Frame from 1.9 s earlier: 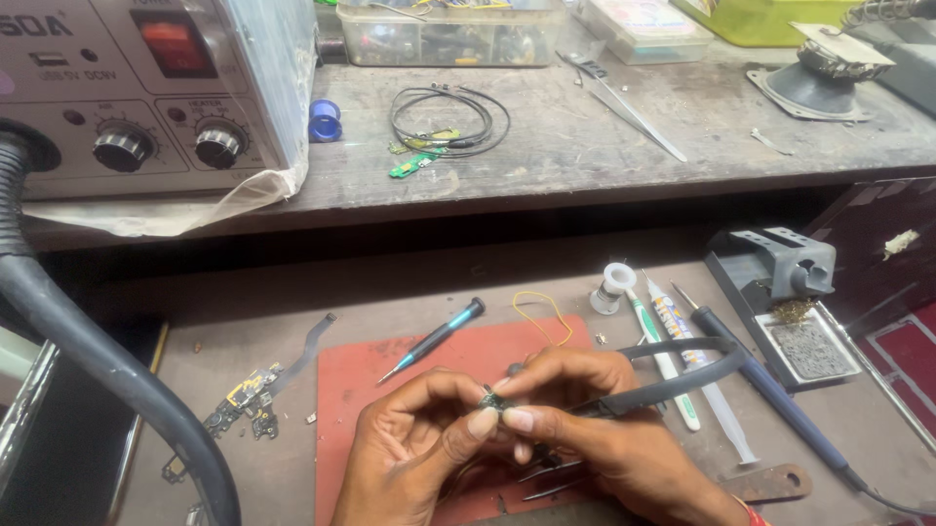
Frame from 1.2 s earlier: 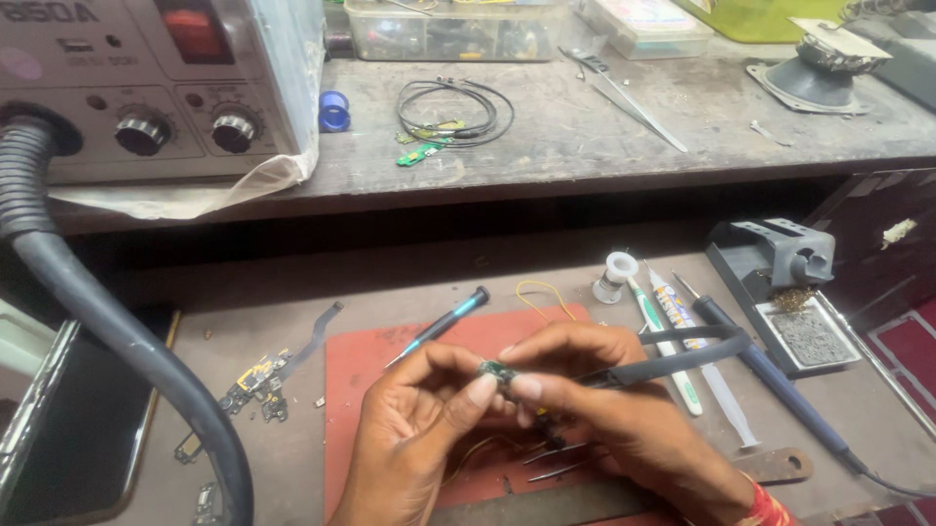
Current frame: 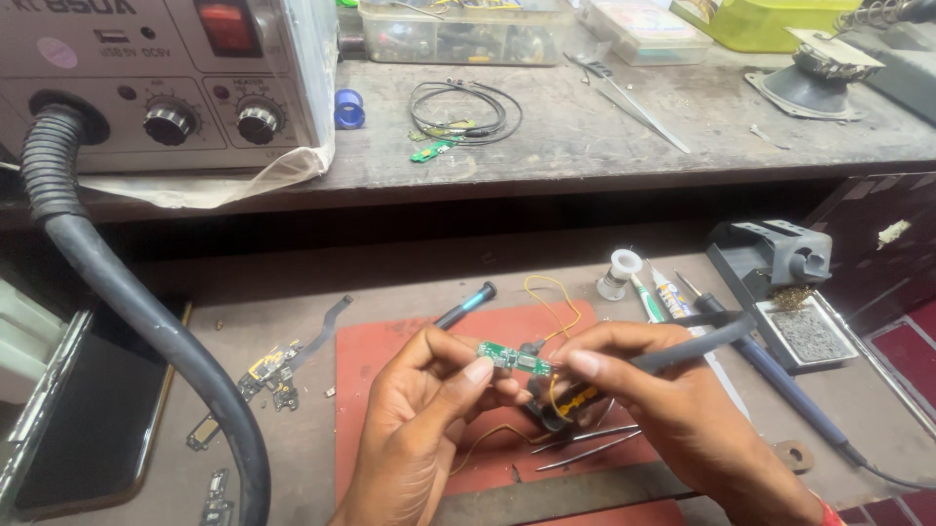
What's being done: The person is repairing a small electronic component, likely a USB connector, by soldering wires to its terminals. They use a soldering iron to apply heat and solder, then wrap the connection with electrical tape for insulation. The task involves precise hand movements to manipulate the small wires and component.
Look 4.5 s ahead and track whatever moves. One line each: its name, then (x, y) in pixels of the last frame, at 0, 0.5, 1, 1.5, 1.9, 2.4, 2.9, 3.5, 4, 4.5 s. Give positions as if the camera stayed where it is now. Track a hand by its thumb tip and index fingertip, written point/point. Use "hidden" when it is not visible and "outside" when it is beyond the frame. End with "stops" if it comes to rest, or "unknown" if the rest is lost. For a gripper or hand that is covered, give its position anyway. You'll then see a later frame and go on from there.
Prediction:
dark gray neckband headset: (676, 354) (678, 356) (654, 314) (647, 277) (605, 243) (604, 235) (595, 148) (585, 156) (580, 176) (567, 217)
small green circuit board: (515, 359) (516, 362) (500, 349) (494, 365) (514, 383) hidden hidden (481, 372) hidden hidden
left hand: (476, 368)/(481, 373) (480, 372)/(482, 378) (463, 357)/(465, 363) (483, 385)/(492, 336) (537, 393)/(532, 330) (543, 359)/(538, 297) (507, 320)/(497, 283) (495, 332)/(501, 313) (525, 326)/(527, 304) (516, 319)/(513, 270)
right hand: (580, 361)/(556, 370) (579, 359)/(562, 373) (602, 361)/(581, 343) (576, 351)/(556, 339) (543, 337)/(531, 338) (553, 320)/(533, 311) (656, 318)/(668, 317) (627, 306)/(617, 325) (599, 316)/(579, 287) (571, 354)/(558, 317)

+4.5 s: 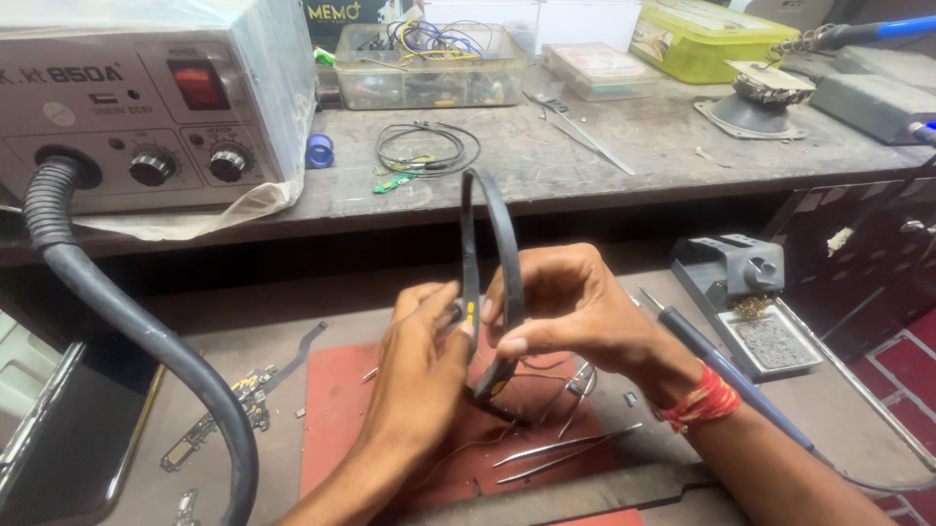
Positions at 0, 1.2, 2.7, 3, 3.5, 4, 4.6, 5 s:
dark gray neckband headset: (502, 234) (532, 272) (539, 256) (530, 271) (533, 268) stops
left hand: (466, 327)/(465, 285) (506, 362)/(488, 344) (484, 352)/(479, 328) (481, 344)/(473, 309) (478, 347)/(486, 317) (481, 351)/(481, 324) (487, 350)/(481, 324) (478, 349)/(478, 314)
right hand: (505, 351)/(494, 319) (532, 273)/(516, 297) (525, 267)/(516, 300) (510, 283)/(509, 312) (506, 288)/(510, 322) (502, 298)/(504, 323) (491, 313)/(494, 327) (480, 325)/(487, 335)

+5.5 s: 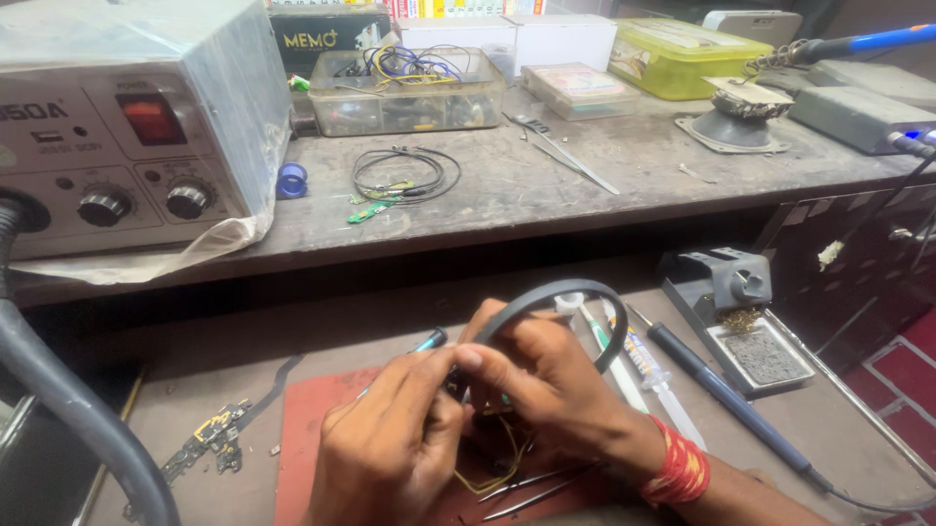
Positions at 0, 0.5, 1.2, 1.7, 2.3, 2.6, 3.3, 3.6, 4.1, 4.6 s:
black plastic cover with yellow wire: hidden (445, 428) (446, 444) (441, 437) (441, 425) (436, 425) (423, 432) (420, 430) (406, 429) (404, 421)
left hand: (443, 389)/(446, 348) (427, 370)/(440, 329) (458, 401)/(457, 350) (437, 380)/(442, 343) (436, 386)/(438, 346) (430, 380)/(426, 344) (421, 369)/(426, 339) (416, 366)/(421, 341) (389, 362)/(404, 342) (368, 370)/(390, 344)
right hand: (463, 353)/(465, 366) (494, 315)/(488, 344) (522, 282)/(500, 316) (534, 282)/(518, 312) (547, 283)/(523, 311) (547, 280)/(524, 310) (542, 270)/(524, 305) (541, 270)/(523, 305) (546, 270)/(526, 304) (549, 272)/(523, 302)

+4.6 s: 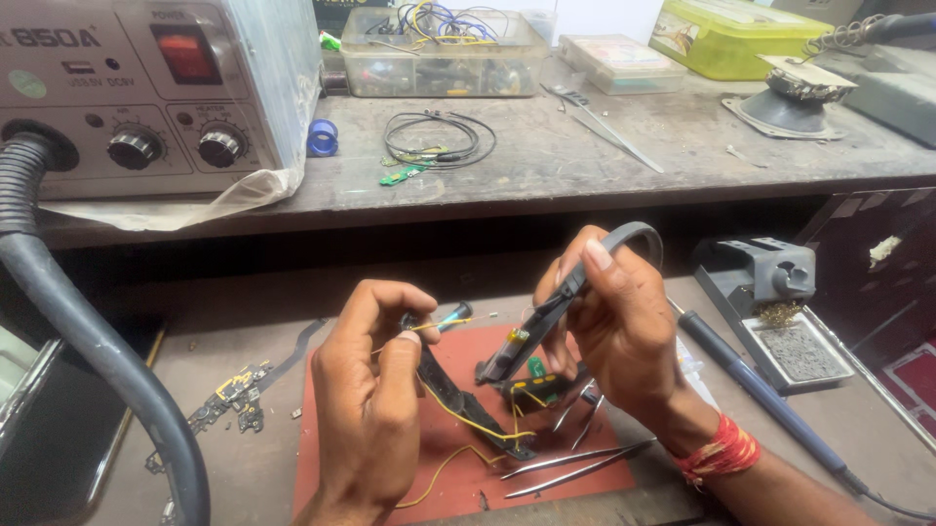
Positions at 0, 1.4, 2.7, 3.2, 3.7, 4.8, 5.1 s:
dark gray neckband headset: (569, 288) (574, 299) (575, 300) (577, 302) (576, 304) (569, 311) (567, 312)
small green circuit board: (535, 368) hidden hidden hidden hidden (500, 360) (502, 358)
small silver battery with yellow tape: (510, 349) (514, 353) (512, 361) (510, 372) (485, 351) (464, 341) (463, 339)
black plastic cover with yellow wire: (448, 392) (506, 429) stops
left hand: (405, 337)/(429, 313) (505, 367)/(507, 348) (502, 349)/(500, 339) (522, 384)/(518, 352) (501, 352)/(499, 335) (493, 335)/(492, 330) (491, 337)/(490, 329)
right hand: (605, 246)/(572, 278) (598, 261)/(570, 288) (599, 265)/(569, 288) (600, 267)/(571, 287) (599, 270)/(570, 290) (589, 275)/(561, 301) (586, 275)/(558, 301)

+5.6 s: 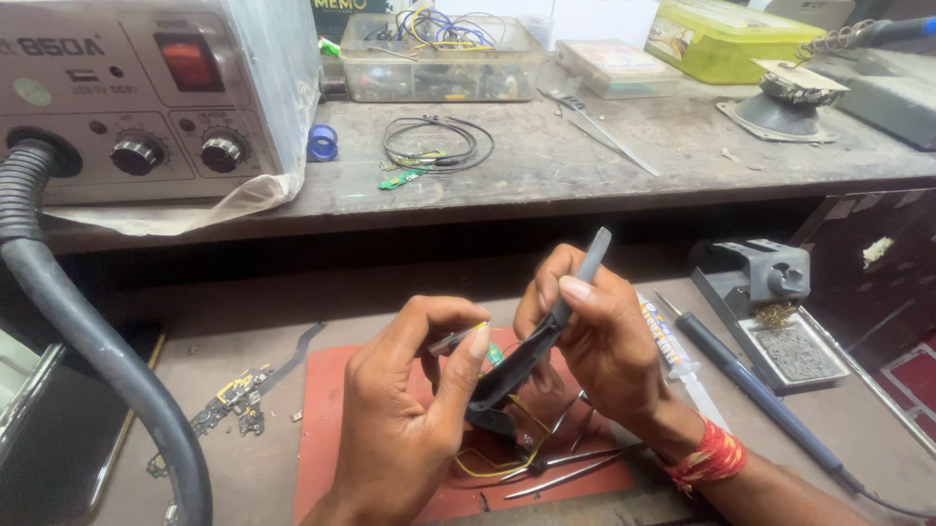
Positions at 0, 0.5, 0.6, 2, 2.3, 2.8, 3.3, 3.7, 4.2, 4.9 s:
dark gray neckband headset: (560, 311) (559, 307) (555, 307) (559, 309) (560, 311) (563, 313) (564, 304) (570, 295) (564, 302) (561, 302)
small green circuit board: (494, 355) (496, 364) (494, 360) (496, 374) (498, 366) (498, 359) stops
small silver battery with yellow tape: (459, 338) (465, 327) (467, 326) (494, 334) (491, 336) (498, 341) (503, 327) (502, 334) (493, 324) (495, 325)
left hand: (486, 339)/(480, 322) (484, 336)/(482, 312) (478, 339)/(477, 307) (495, 360)/(491, 345) (489, 355)/(483, 325) (486, 361)/(474, 352) (486, 357)/(482, 326) (480, 347)/(475, 323) (474, 344)/(476, 317) (474, 343)/(477, 338)
right hand: (579, 278)/(552, 302) (540, 306)/(547, 308) (534, 325)/(539, 306) (523, 336)/(515, 331) (514, 351)/(513, 328) (510, 362)/(511, 330) (527, 330)/(519, 323) (539, 307)/(514, 308) (530, 332)/(520, 311) (509, 330)/(506, 324)

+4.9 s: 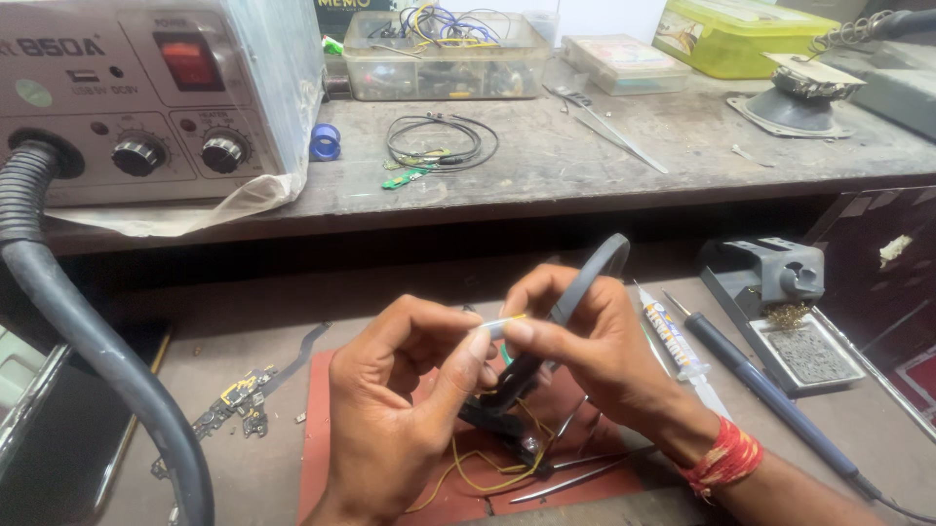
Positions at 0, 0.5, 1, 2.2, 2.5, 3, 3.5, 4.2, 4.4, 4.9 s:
small silver battery with yellow tape: (502, 326) (493, 324) (493, 337) (484, 324) (486, 324) (482, 324) (488, 328) stops
left hand: (480, 344)/(484, 339) (462, 327)/(469, 322) (467, 342)/(469, 325) (461, 333)/(460, 308) (458, 333)/(460, 308) (451, 327)/(459, 306) (457, 333)/(472, 313) (459, 332)/(473, 320) (463, 337)/(475, 316) (479, 349)/(479, 313)
right hand: (516, 331)/(513, 324) (564, 273)/(530, 300) (554, 293)/(534, 293) (529, 329)/(518, 347) (528, 327)/(524, 339) (526, 331)/(525, 335) (535, 329)/(528, 333) (533, 334)/(520, 337) stops

